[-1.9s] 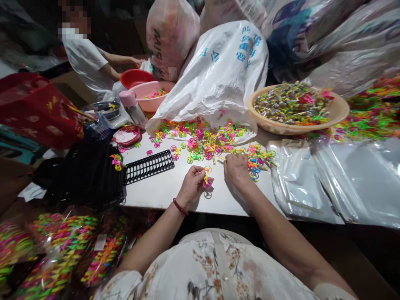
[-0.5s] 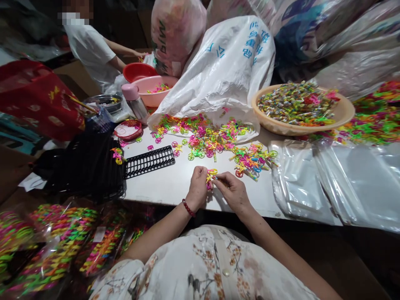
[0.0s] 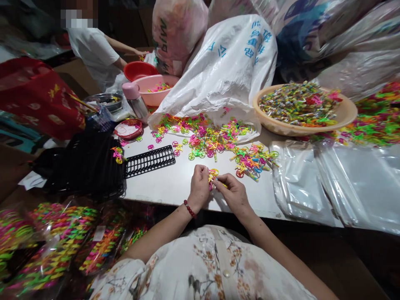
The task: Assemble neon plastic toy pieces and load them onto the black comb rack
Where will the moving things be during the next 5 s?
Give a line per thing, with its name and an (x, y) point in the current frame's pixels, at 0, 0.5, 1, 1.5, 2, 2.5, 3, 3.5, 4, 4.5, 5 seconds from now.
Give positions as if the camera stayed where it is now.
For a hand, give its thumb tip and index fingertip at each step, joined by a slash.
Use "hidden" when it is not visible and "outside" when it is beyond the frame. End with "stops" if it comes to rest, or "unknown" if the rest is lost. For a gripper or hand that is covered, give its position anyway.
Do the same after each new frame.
yellow toy bicycle with pink wheels: (178, 148) (178, 148) (184, 153) (192, 160) (205, 173) (207, 175) (209, 175) hidden hidden hidden hidden
pink toy bicycle: hidden hidden hidden hidden hidden hidden hidden (194, 141) (181, 151) (196, 161) (210, 182)
small wrapped candy stick: hidden hidden (219, 158) (218, 160) (212, 169) (212, 173) (211, 179) hidden hidden hidden hidden
small wrapped candy stick: hidden hidden hidden hidden hidden hidden hidden hidden hidden (219, 162) (221, 176)
left hand: (208, 167)/(208, 172) (212, 167)/(211, 174) (186, 150)/(184, 147) (193, 160)/(191, 160) (207, 164)/(204, 170) (208, 164)/(206, 171) (209, 164)/(208, 173) (196, 144)/(197, 142) (179, 142)/(177, 146) (197, 162)/(194, 159) (206, 167)/(209, 173)
right hand: (214, 181)/(215, 181) (214, 185)/(211, 186) (219, 158)/(219, 161) (218, 164)/(215, 159) (214, 172)/(211, 172) (213, 176)/(210, 173) (213, 180)/(208, 178) (222, 158)/(219, 155) (205, 143)/(203, 143) (212, 164)/(212, 165) (215, 178)/(210, 174)

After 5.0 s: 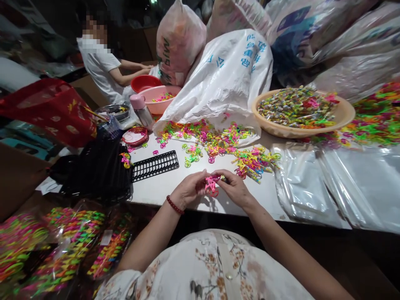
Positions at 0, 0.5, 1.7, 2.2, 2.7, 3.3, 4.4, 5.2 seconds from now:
pink toy bicycle: (212, 184) (203, 177) (206, 178) (226, 170) (232, 176) (240, 183) stops
green toy bicycle: (190, 158) (190, 158) (190, 158) (190, 158) (192, 156) (195, 167) (204, 179) (206, 178)
small wrapped candy stick: (222, 178) (218, 175) (210, 184) hidden hidden hidden hidden hidden
small wrapped candy stick: hidden hidden hidden hidden hidden (225, 151) (213, 176) (211, 180)
left hand: (208, 169)/(211, 176) (205, 169)/(200, 173) (206, 173)/(205, 178) (201, 162)/(204, 163) (197, 162)/(192, 161) (199, 168)/(194, 167) (205, 169)/(201, 173) (205, 168)/(203, 175)
right hand: (216, 180)/(212, 176) (217, 178)/(213, 173) (212, 189)/(209, 192) (235, 178)/(234, 174) (224, 156)/(221, 156) (225, 154)/(223, 150) (215, 179)/(211, 176) (212, 182)/(207, 178)

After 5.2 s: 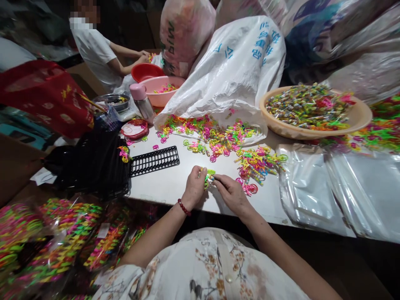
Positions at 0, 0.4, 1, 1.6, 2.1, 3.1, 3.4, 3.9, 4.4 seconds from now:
pale toy bicycle with green wheels: hidden hidden hidden (193, 151) (197, 155) (207, 174) (210, 175) (211, 178) (260, 166)
small wrapped candy stick: hidden hidden hidden hidden hidden (226, 174) (226, 178) (224, 187) hidden
left hand: (208, 167)/(205, 174) (211, 168)/(207, 176) (196, 151)/(197, 151) (192, 158)/(191, 160) (195, 156)/(195, 154) (208, 163)/(205, 167) (208, 163)/(206, 169) (212, 167)/(209, 174) (204, 174)/(201, 172)
right hand: (215, 181)/(209, 178) (213, 186)/(207, 187) (217, 153)/(216, 152) (206, 152)/(206, 150) (213, 147)/(214, 147) (215, 172)/(212, 174) (215, 175)/(212, 178) (215, 185)/(209, 185) (258, 168)/(258, 161)

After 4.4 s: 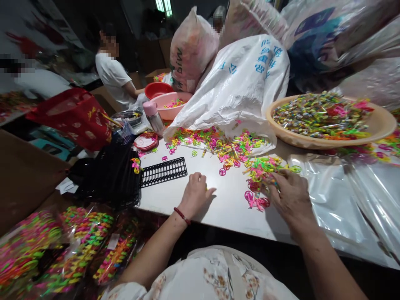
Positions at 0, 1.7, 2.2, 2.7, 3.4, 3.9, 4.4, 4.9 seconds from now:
green toy bicycle with pink wheels: hidden hidden hidden hidden (214, 175) (215, 192) (212, 194) (215, 194)
small wrapped candy stick: hidden (216, 203) (234, 186) (230, 186) (236, 184) (219, 200) (229, 204) (233, 204)
left hand: (211, 186)/(208, 184) (205, 128)/(203, 131) unknown
right hand: (267, 181)/(267, 174) (217, 201)/(212, 205) (225, 184)/(225, 182) (223, 183)/(222, 187) (226, 181)/(227, 186) (220, 199)/(214, 188) (218, 199)/(215, 197) (219, 199)/(217, 202)

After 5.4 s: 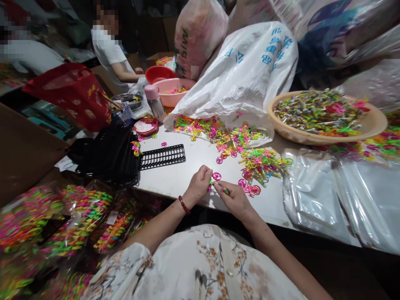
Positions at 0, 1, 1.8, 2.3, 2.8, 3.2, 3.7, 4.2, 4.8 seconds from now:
yellow toy bicycle with pink and red wheels: hidden hidden hidden (228, 157) (220, 167) (218, 169) (213, 175) (207, 176) (210, 176)
small wrapped candy stick: (226, 191) (231, 180) (235, 173) (239, 167) hidden hidden hidden hidden hidden
left hand: (212, 170)/(210, 178) (202, 155)/(203, 153) (171, 61)/(174, 68) (213, 154)/(215, 161) (208, 158)/(210, 164) (214, 165)/(211, 172) (213, 174)/(210, 170) (208, 164)/(207, 172) (210, 167)/(208, 175)
right hand: (215, 185)/(217, 195) (228, 176)/(223, 177) (230, 168)/(221, 160) (233, 163)/(230, 160) (232, 172)/(221, 164) (209, 185)/(200, 181) (216, 178)/(212, 176) (219, 177)/(220, 179) (217, 177)/(216, 179)

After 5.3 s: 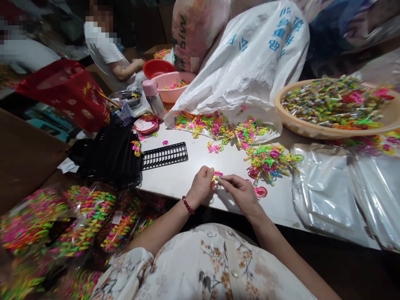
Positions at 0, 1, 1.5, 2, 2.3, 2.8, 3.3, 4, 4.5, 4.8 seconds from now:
yellow toy bicycle with pink and red wheels: (216, 178) (237, 163) (237, 163) (237, 163) (237, 163) (237, 163) (237, 163) hidden hidden hidden
pink toy bicycle with yellow wheels: (214, 148) (216, 157) (207, 162) (209, 167) (211, 171) (213, 171) (215, 173) hidden hidden hidden
yellow toy bicycle with dark wheels: hidden hidden hidden hidden hidden hidden hidden hidden (204, 148) (202, 157)
small wrapped candy stick: hidden hidden (242, 141) (218, 167) (217, 169) (218, 172) (216, 176) hidden hidden hidden
left hand: (216, 167)/(212, 176) (216, 157)/(218, 158) (208, 159)/(203, 152) (210, 160)/(208, 160) (211, 162)/(211, 163) (212, 162)/(213, 163) (214, 164)/(214, 164) (204, 134)/(203, 129) (207, 151)/(200, 146) (207, 158)/(201, 155)
right hand: (221, 181)/(218, 179) (238, 146)/(238, 145) (241, 144)/(239, 142) (219, 167)/(217, 168) (217, 170)/(216, 172) (220, 172)/(219, 178) (217, 178)/(215, 182) (232, 142)/(230, 144) (225, 140)/(223, 139) (222, 156)/(220, 153)

